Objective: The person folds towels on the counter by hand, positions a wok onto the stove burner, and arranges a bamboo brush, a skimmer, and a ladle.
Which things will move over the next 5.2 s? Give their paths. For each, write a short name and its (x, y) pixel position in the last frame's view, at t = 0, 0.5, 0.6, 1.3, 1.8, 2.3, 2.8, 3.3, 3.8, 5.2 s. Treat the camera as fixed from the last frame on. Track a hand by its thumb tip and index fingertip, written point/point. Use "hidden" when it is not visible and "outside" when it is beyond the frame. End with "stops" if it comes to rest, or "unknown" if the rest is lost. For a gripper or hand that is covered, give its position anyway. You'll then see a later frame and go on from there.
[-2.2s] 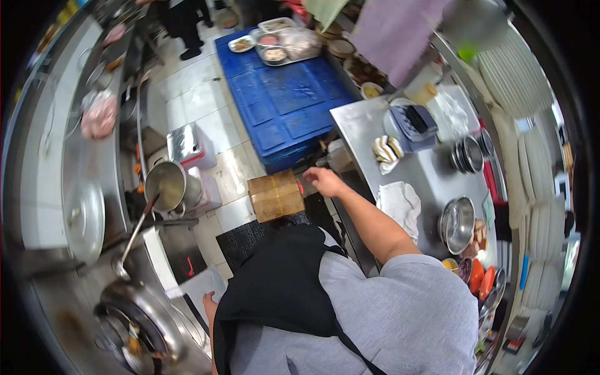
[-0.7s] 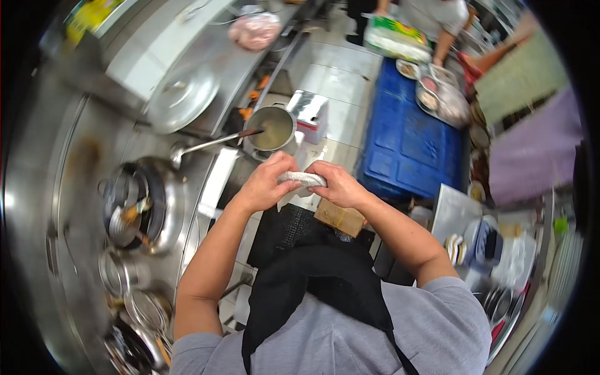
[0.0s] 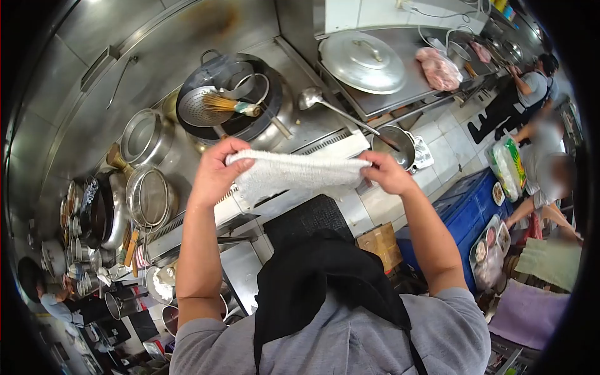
plain white towel: (298, 172) (269, 185) (258, 154) (272, 153) (264, 164) (264, 159) (263, 181) (263, 178) (260, 184) hidden
left hand: (251, 159)/(249, 153) (221, 170)/(234, 171) (207, 152)/(214, 152) (227, 154)/(228, 141) (257, 165)/(257, 154) (259, 165)/(252, 154) (239, 188)/(237, 179) (223, 203)/(222, 193) (265, 196)/(261, 195) (435, 356)/(437, 356)
right hand: (363, 171)/(356, 165) (298, 161)/(288, 154) (290, 148)/(280, 131) (310, 114)/(303, 111) (268, 161)/(263, 157) (264, 168)/(261, 157) (269, 169)/(263, 163) (264, 187)/(259, 185) (270, 186)/(266, 185) (363, 362)/(363, 365)

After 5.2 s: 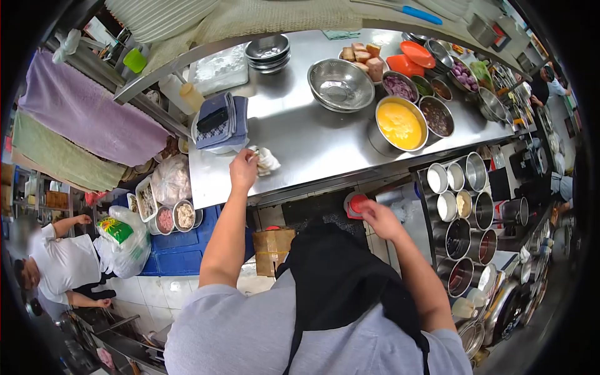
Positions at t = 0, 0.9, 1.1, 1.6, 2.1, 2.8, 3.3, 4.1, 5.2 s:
white towel with gold and black stripes: (264, 160) (359, 180) (372, 201) (358, 209) (344, 203) (336, 218) (335, 216) (337, 222) (340, 223)
left hand: (257, 157)/(253, 154) (375, 170)/(364, 142) (369, 212)/(363, 177) (304, 215)/(302, 216) (297, 194)/(302, 195) (274, 206)/(284, 204) (274, 217)/(280, 220) (287, 215)/(293, 219) (288, 216)/(291, 218)
right hand: (363, 216)/(361, 205) (361, 173)/(356, 157) (378, 188)/(375, 179) (405, 187)/(401, 183) (377, 192)/(369, 187) (390, 187)/(380, 185) (384, 191)/(382, 196) (377, 199)/(371, 208) (388, 203)/(381, 207)

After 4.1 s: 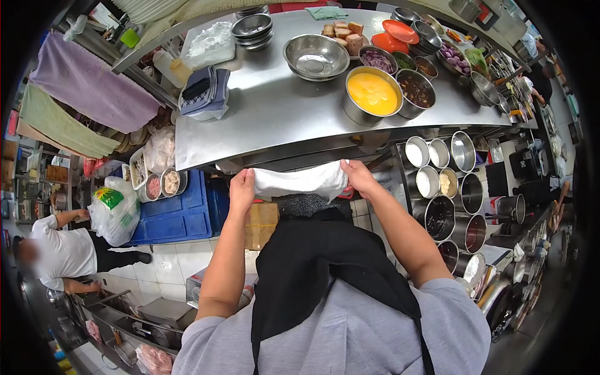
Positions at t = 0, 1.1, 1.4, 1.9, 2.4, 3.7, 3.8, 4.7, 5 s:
left hand: (250, 170)/(256, 176) (250, 170)/(255, 175) (245, 177)/(250, 184) (258, 176)/(266, 181) (240, 175)/(248, 182) (242, 185)/(248, 193) (239, 181)/(246, 189) (239, 176)/(247, 182) (248, 177)/(253, 181)
right hand: (342, 161)/(337, 171) (353, 165)/(346, 169) (361, 166)/(355, 171) (349, 166)/(341, 170) (364, 168)/(354, 173) (365, 177)/(360, 182) (368, 171)/(363, 176) (362, 168)/(352, 171) (353, 164)/(342, 166)

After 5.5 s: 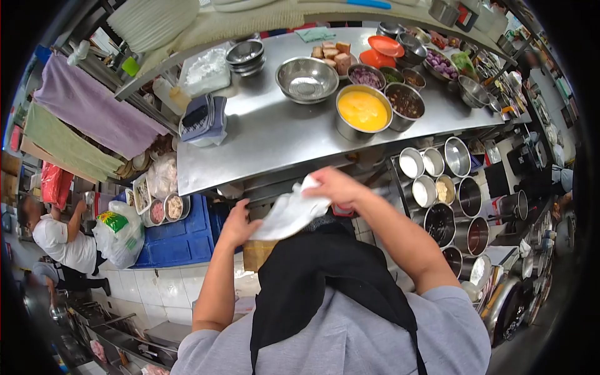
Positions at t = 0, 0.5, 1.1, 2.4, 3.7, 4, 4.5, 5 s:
white towel with gold and black stripes: (292, 211) (322, 193) (292, 182) (233, 114) (264, 140) (262, 139) (263, 141) (265, 143)
left hand: (261, 221)/(250, 202) (338, 175)/(329, 170) (272, 169)/(269, 164) (175, 110)/(176, 109) (227, 158)/(225, 151) (226, 164)/(220, 154) (213, 136)/(205, 135) (229, 173)/(223, 172)
right hand: (305, 194)/(306, 195) (333, 189)/(327, 175) (326, 183)/(332, 177) (300, 68)/(304, 65) (301, 150)/(299, 146) (303, 154)/(302, 149) (305, 149)/(303, 143) (300, 168)/(301, 168)

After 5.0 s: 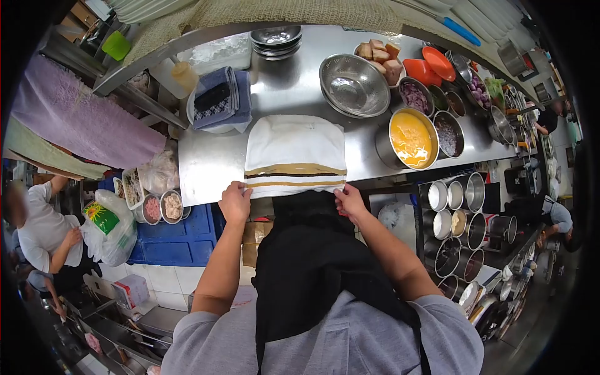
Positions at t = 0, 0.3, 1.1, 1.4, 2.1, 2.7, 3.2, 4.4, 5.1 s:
white towel with gold and black stripes: (295, 156) (298, 166) (292, 156) (292, 156) (301, 157) (302, 158) (295, 153) (311, 132) (310, 137)
left hand: (249, 191)/(242, 189) (248, 204)/(243, 205) (238, 162)/(237, 159) (250, 145)/(245, 145) (263, 164)/(261, 167) (273, 161)/(268, 165) (247, 138)/(241, 140) (260, 104)/(265, 95) (275, 182)/(274, 178)
right hand: (333, 192)/(333, 190) (346, 196)/(344, 197) (337, 104)/(341, 92) (344, 143)/(346, 142) (338, 147)/(338, 152) (335, 145)/(340, 144) (345, 119)/(347, 119) (356, 93)/(357, 87) (359, 169)/(353, 166)

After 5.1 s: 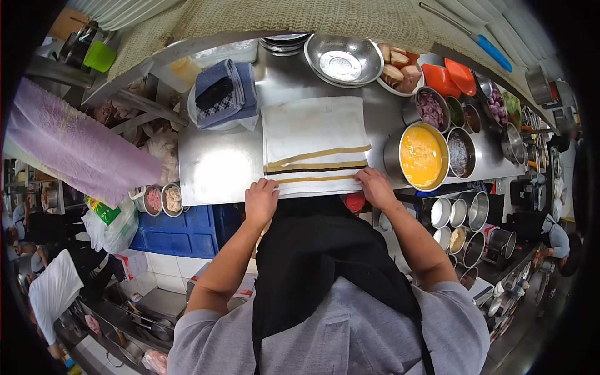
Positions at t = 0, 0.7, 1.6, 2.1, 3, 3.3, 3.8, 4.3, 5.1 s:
left hand: (275, 191)/(274, 186) (272, 165)/(273, 161) (263, 167)/(266, 165) (264, 170)/(266, 167) (267, 110)/(263, 106) (267, 105)/(268, 104) (268, 107)/(265, 102) (294, 150)/(288, 131) (293, 122)/(278, 105)
right hand: (364, 183)/(358, 179) (369, 150)/(364, 145) (364, 158)/(361, 153) (364, 165)/(360, 159) (356, 105)/(357, 100) (361, 103)/(361, 101) (363, 104)/(362, 100) (337, 142)/(343, 123) (336, 116)/(339, 100)

